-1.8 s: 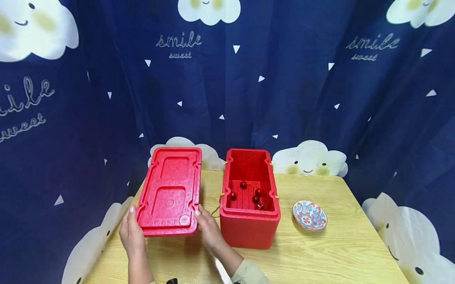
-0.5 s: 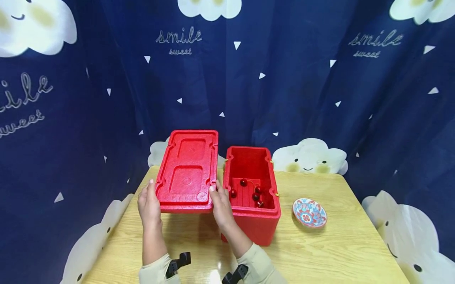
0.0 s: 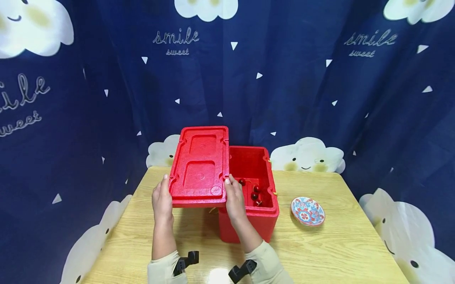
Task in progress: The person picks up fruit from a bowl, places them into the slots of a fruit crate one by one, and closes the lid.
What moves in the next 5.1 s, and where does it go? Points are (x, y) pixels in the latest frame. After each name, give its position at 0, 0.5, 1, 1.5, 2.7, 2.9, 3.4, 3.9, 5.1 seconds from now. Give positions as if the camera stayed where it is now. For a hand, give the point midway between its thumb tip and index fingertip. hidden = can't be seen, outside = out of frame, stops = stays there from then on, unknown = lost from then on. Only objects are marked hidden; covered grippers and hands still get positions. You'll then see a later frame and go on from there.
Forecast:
red foam crate lid: (201, 166) (215, 163) (229, 160) (243, 155) (249, 143) (251, 141) (253, 137) (255, 131) (256, 132)
left hand: (172, 176) (189, 174) (203, 169) (219, 172) (223, 160) (225, 157) (224, 151) (223, 145) (220, 140)
right hand: (230, 177) (246, 174) (262, 173) (277, 169) (286, 164) (287, 161) (286, 155) (287, 150) (291, 146)

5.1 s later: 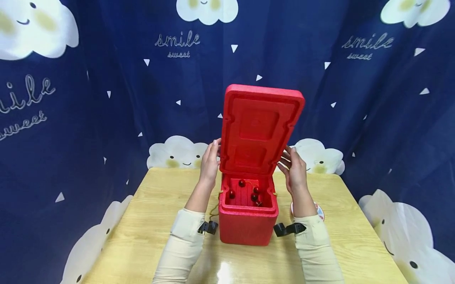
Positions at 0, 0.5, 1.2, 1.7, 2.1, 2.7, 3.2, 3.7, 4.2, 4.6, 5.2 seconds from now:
red foam crate lid: (256, 133) (258, 137) (255, 158) (255, 158) (256, 160) (254, 161) (252, 166) (249, 170) stops
left hand: (221, 140) (222, 142) (223, 144) (226, 148) (228, 151) (229, 158) (230, 167) (229, 171) (230, 174) stops
right hand: (290, 147) (293, 147) (288, 149) (287, 151) (287, 154) (282, 161) (278, 166) (275, 171) (273, 174) stops

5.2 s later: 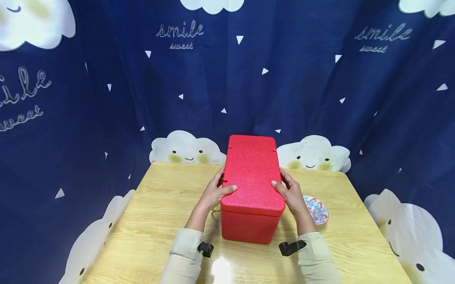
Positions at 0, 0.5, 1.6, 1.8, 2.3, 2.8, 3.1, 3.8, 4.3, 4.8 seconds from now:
left hand: (232, 175) (232, 175) (231, 176) (230, 170) (234, 152) stops
right hand: (278, 174) (277, 174) (277, 175) (279, 171) (276, 152) stops

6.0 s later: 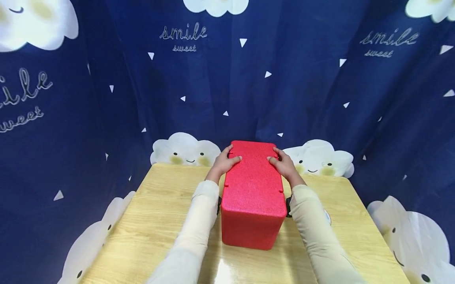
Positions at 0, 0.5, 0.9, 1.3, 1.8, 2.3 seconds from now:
left hand: (238, 150) (238, 151) (239, 151) (238, 151) (237, 164) (236, 168)
right hand: (273, 151) (273, 152) (273, 152) (273, 152) (277, 165) (277, 167)

